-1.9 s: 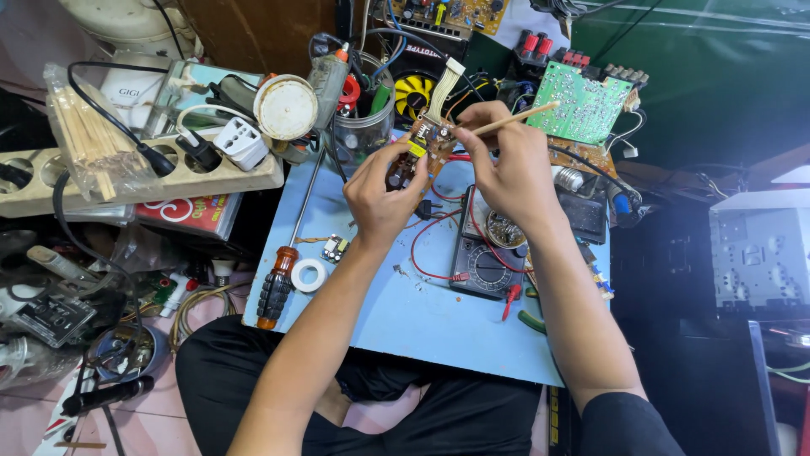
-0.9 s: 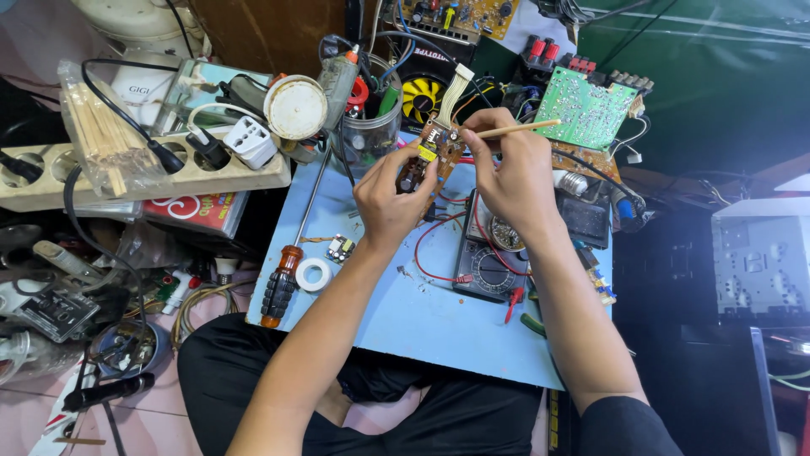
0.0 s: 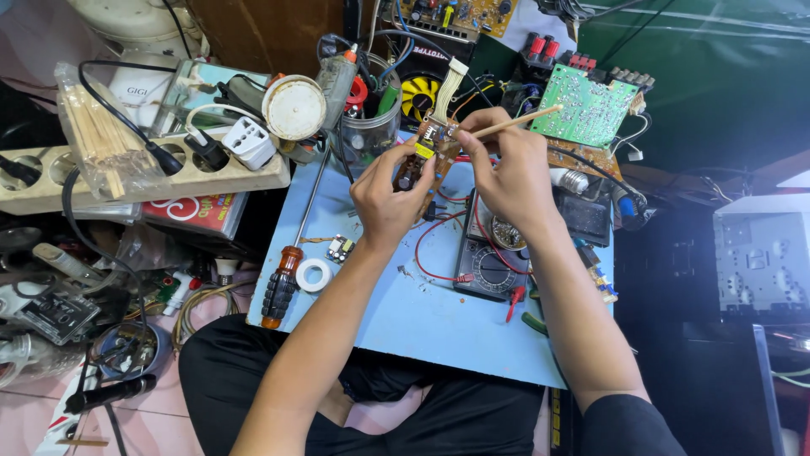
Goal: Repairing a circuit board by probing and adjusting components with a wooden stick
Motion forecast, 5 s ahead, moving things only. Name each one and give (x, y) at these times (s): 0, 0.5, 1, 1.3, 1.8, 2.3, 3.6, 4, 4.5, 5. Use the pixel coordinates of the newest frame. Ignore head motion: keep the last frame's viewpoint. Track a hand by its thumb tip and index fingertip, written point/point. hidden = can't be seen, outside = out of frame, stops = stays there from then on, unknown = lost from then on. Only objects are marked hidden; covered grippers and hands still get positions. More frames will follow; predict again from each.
brown circuit board with yellow transformer and white ribbon cable: (424, 161) (424, 161) (423, 161) (424, 161) (425, 161) (426, 167) (434, 183) stops
thin wooden stick: (509, 123) (518, 122) (532, 111) (523, 116) (540, 113) (508, 127) (503, 141) (496, 136) (515, 133) (504, 134)
left hand: (428, 155)/(414, 152) (428, 155)/(413, 153) (427, 154)/(413, 151) (429, 156)/(415, 153) (430, 155)/(415, 152) (430, 154)/(414, 142) (433, 158)/(402, 135) stops
right hand: (458, 133)/(461, 129) (472, 123)/(474, 119) (478, 121)/(482, 108) (476, 122)/(477, 113) (487, 109)/(491, 106) (454, 130)/(459, 136) (443, 134)/(445, 142) (451, 135)/(454, 142) (458, 126)/(459, 138) (451, 130)/(452, 142)

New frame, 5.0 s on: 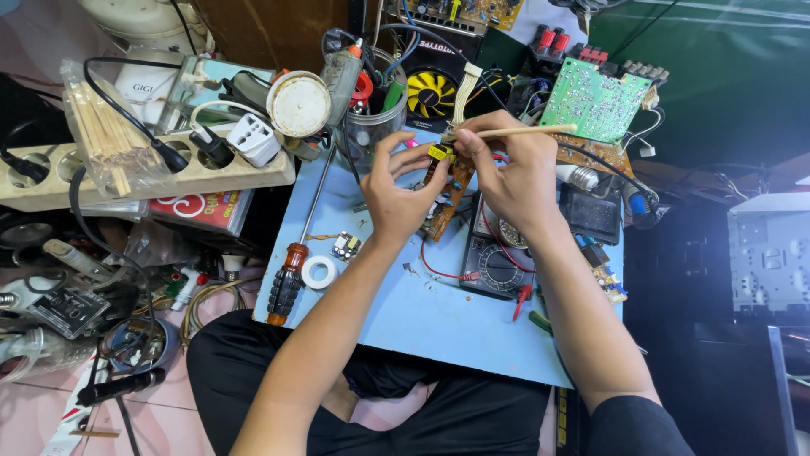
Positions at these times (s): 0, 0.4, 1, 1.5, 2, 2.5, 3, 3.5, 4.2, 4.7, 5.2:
brown circuit board with yellow transformer and white ribbon cable: (444, 181) (443, 184) (445, 183) (445, 181) (443, 176) (440, 177) (440, 175) (439, 174) (440, 169) stops
thin wooden stick: (514, 130) (509, 128) (514, 119) (509, 117) (522, 113) (515, 112) (530, 107) (520, 109) (544, 117) (538, 125) (517, 140)
left hand: (447, 160)/(414, 133) (446, 162)/(411, 133) (445, 161)/(410, 133) (447, 161)/(417, 137) (444, 158)/(435, 131) (440, 156)/(441, 146) (440, 155)/(443, 145) (439, 156)/(442, 148) (443, 156)/(429, 136) (448, 158)/(431, 140) (446, 158)/(434, 141)
right hand: (459, 127)/(459, 138) (460, 130)/(463, 139) (465, 126)/(468, 133) (466, 127)/(472, 132) (464, 126)/(469, 134) (457, 127)/(466, 137) (469, 119)/(475, 130) (459, 124)/(472, 130) (481, 109)/(484, 107) (481, 108)/(481, 110) (462, 115)/(465, 120)

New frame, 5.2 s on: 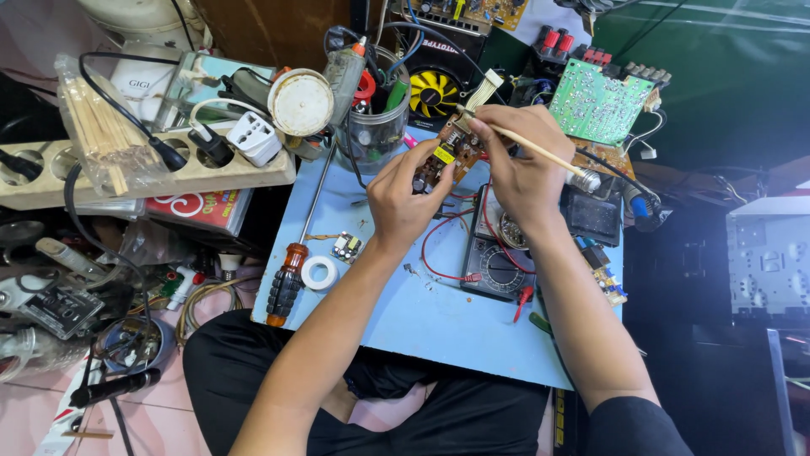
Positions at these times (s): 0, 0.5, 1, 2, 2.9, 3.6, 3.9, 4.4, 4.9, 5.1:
thin wooden stick: (524, 142) (522, 133) (528, 133) (512, 132) (507, 137) (511, 140) (522, 127) (515, 131) (530, 119) (555, 114)
right hand: (469, 116)/(472, 121) (469, 119)/(471, 124) (481, 110)/(480, 114) (454, 134)/(455, 136) (449, 136)/(452, 141) (467, 149)/(463, 150) (476, 146)/(476, 146) (469, 141)/(473, 142) (476, 132)/(475, 125) (494, 117)/(493, 112)

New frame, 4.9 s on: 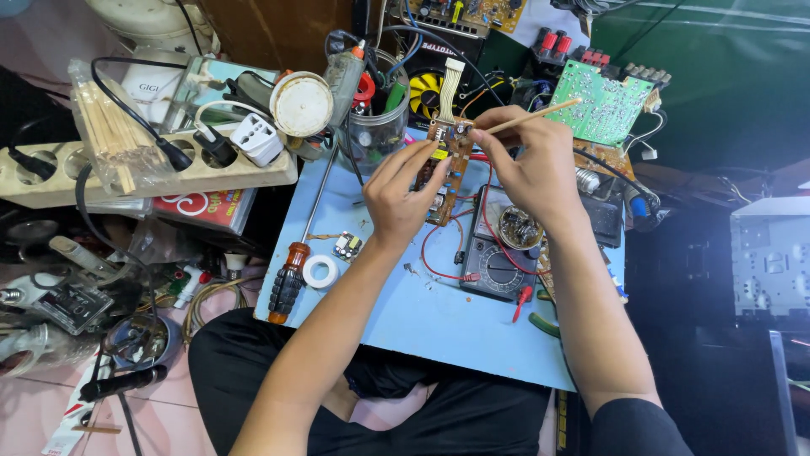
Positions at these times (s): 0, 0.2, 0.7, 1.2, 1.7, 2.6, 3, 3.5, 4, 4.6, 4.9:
brown circuit board with yellow transformer and white ribbon cable: (444, 172) (444, 170) (449, 173) (461, 179) (465, 176) (460, 179) (460, 181) (456, 180) (447, 172) stops
thin wooden stick: (523, 119) (547, 114) (517, 162) (524, 166) (557, 147) (571, 153) (577, 145) (536, 161) (511, 173) (496, 179) (495, 183)
left hand: (449, 158)/(438, 143) (449, 157)/(433, 142) (453, 162)/(439, 149) (473, 175)/(464, 167) (469, 172)/(462, 158) (458, 174)/(466, 144) (458, 172)/(471, 148) (451, 167)/(452, 143) (442, 158)/(444, 130) stops
right hand: (470, 133)/(469, 126) (487, 118)/(486, 113) (470, 129)/(477, 119) (474, 119)/(483, 119) (484, 121)/(494, 125) (488, 118)/(493, 112) (502, 112)/(491, 109) (493, 111)/(489, 102) (471, 139)/(448, 124) (472, 149)/(443, 110) (475, 156)/(438, 119)

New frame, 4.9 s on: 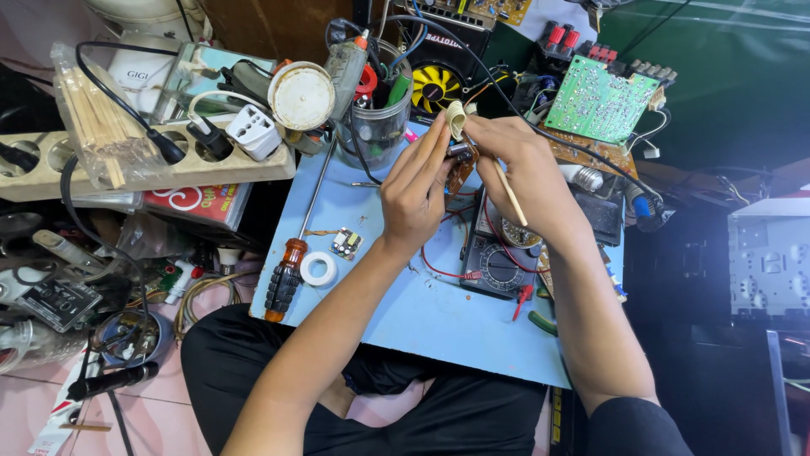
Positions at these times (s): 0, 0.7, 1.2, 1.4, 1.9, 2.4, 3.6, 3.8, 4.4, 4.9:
brown circuit board with yellow transformer and white ribbon cable: (448, 170) (448, 168) (453, 170) (452, 170) (453, 169) (452, 164) (467, 165) (469, 170) (458, 172) (459, 174)
thin wooden stick: (504, 181) (513, 180) (521, 182) (521, 177) (524, 173) (530, 169) (607, 103) (605, 96) (559, 122) (540, 134)
left hand: (451, 156)/(453, 128) (453, 158)/(442, 128) (459, 155)/(437, 132) (463, 158)/(439, 137) (463, 159)/(440, 141) (445, 156)/(443, 134) (458, 161)/(458, 145) (463, 165)/(462, 151) (456, 161)/(454, 149) (455, 166)/(446, 159)
right hand: (484, 153)/(446, 114) (492, 141)/(467, 111) (502, 137)/(471, 120) (500, 135)/(474, 105) (498, 132)/(472, 122) (489, 142)/(485, 120) (536, 100)/(535, 84) (521, 105)/(531, 99) (502, 132)/(502, 132) (490, 143)/(491, 141)

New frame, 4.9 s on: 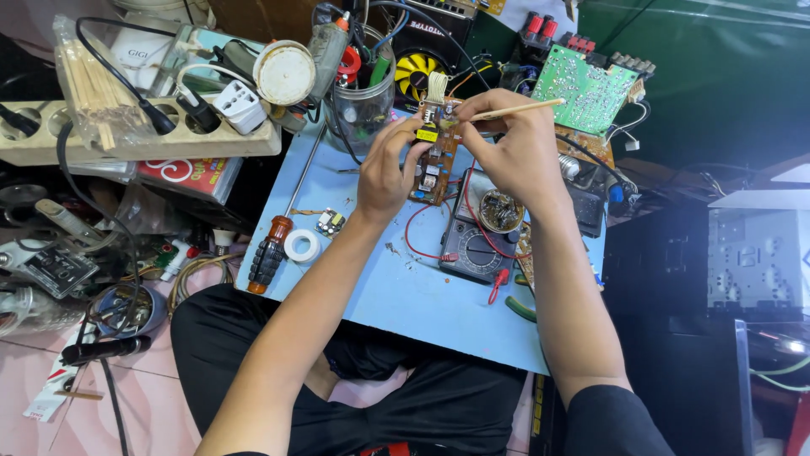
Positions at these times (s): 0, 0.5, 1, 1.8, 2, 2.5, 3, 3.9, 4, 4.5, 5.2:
thin wooden stick: (505, 111) (493, 131) (506, 116) (497, 138) (505, 127) (517, 84) (505, 90) (496, 95) (495, 102) (502, 93) (518, 88)
right hand: (459, 120)/(458, 118) (459, 134)/(457, 123) (467, 126)/(462, 118) (462, 141)/(458, 130) (466, 132)/(460, 125) (469, 107)/(471, 99) (466, 109)/(462, 102) (456, 107)/(457, 102) (453, 114)/(452, 107) (462, 110)/(466, 101) (477, 99)/(481, 93)

